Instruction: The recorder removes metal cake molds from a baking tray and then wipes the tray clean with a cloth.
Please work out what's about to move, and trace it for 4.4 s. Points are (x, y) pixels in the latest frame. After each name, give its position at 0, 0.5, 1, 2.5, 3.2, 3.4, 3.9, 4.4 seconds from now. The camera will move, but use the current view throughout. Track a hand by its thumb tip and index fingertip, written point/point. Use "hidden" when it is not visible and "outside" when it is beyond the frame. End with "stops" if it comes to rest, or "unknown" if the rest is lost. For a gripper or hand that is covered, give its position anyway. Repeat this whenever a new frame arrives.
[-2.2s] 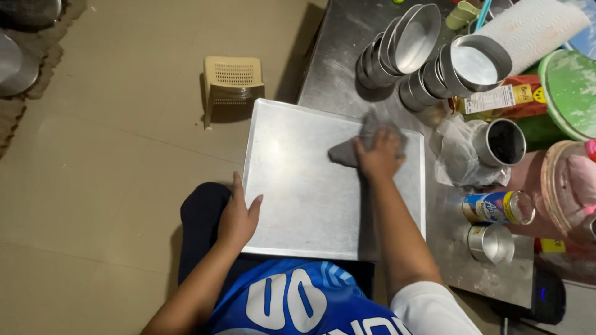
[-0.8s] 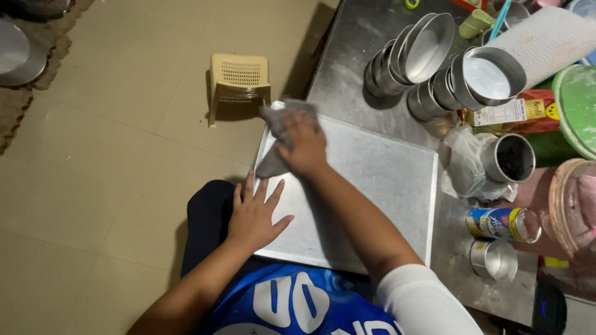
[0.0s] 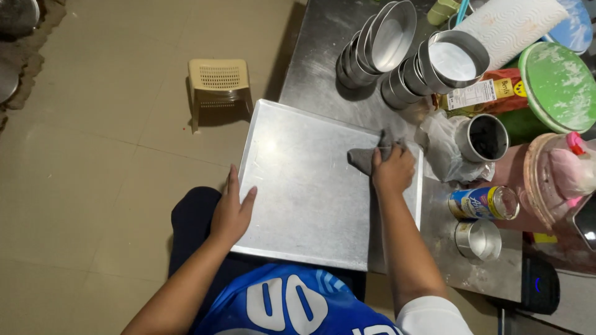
gray cleaning cloth: (380, 156) (258, 201) (317, 139) (343, 145) (267, 216) (261, 202) (387, 190) (252, 195)
left hand: (258, 193)/(234, 165) (256, 213)/(241, 179) (295, 245)/(296, 214) (264, 221)/(255, 190) (251, 214)/(241, 185) (248, 211)/(234, 182) (248, 208)/(220, 177) (230, 203)/(221, 179)
right hand: (371, 152)/(392, 143) (243, 220)/(234, 187) (309, 143)/(321, 122) (325, 143)/(350, 121) (253, 252)/(256, 193) (248, 219)/(253, 177) (367, 196)/(397, 165) (235, 226)/(234, 170)

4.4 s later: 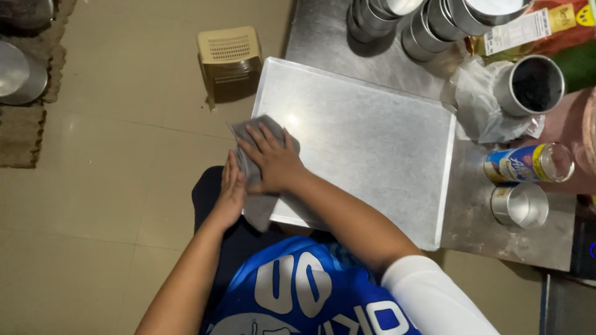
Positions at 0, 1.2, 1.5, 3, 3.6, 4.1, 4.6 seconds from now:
rectangular metal baking tray: (352, 154) (337, 152) (341, 151) (334, 149) (339, 155) stops
gray cleaning cloth: (264, 166) (334, 186) (284, 188) (339, 165) (277, 221) (415, 186) (278, 140)
left hand: (242, 176)/(232, 152) (267, 186)/(239, 154) (245, 158)/(239, 138) (245, 148)/(240, 123) (249, 140)/(251, 126) (263, 151)/(242, 121) (249, 148)/(247, 124)
right hand: (250, 198)/(243, 142) (317, 207)/(326, 157) (273, 206)/(271, 163) (320, 187)/(332, 132) (285, 240)/(257, 225) (396, 174)/(416, 149) (260, 141)/(264, 112)

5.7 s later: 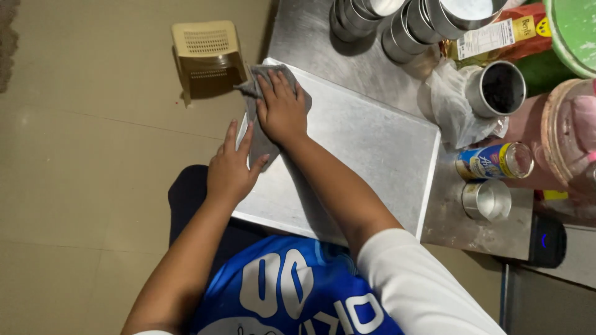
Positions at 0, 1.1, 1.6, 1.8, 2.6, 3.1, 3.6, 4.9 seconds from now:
rectangular metal baking tray: (337, 163) (344, 164) (341, 168) (344, 168) (347, 171) (344, 174) (332, 167) (329, 160)
gray cleaning cloth: (271, 107) (407, 175) (407, 172) (404, 173) (393, 169) (392, 171) (328, 182) (312, 134)
left hand: (265, 155)/(252, 125) (253, 140)/(255, 122) (251, 144)/(253, 127) (254, 146)/(256, 129) (255, 154)/(255, 136) (255, 159)/(254, 140) (235, 157)/(237, 140) (241, 158)/(231, 138)
right hand: (259, 106)/(262, 79) (399, 163)/(418, 146) (399, 161)/(418, 143) (395, 162)/(414, 143) (382, 160)/(399, 139) (381, 161)/(396, 139) (308, 188)/(319, 146) (295, 134)/(304, 102)

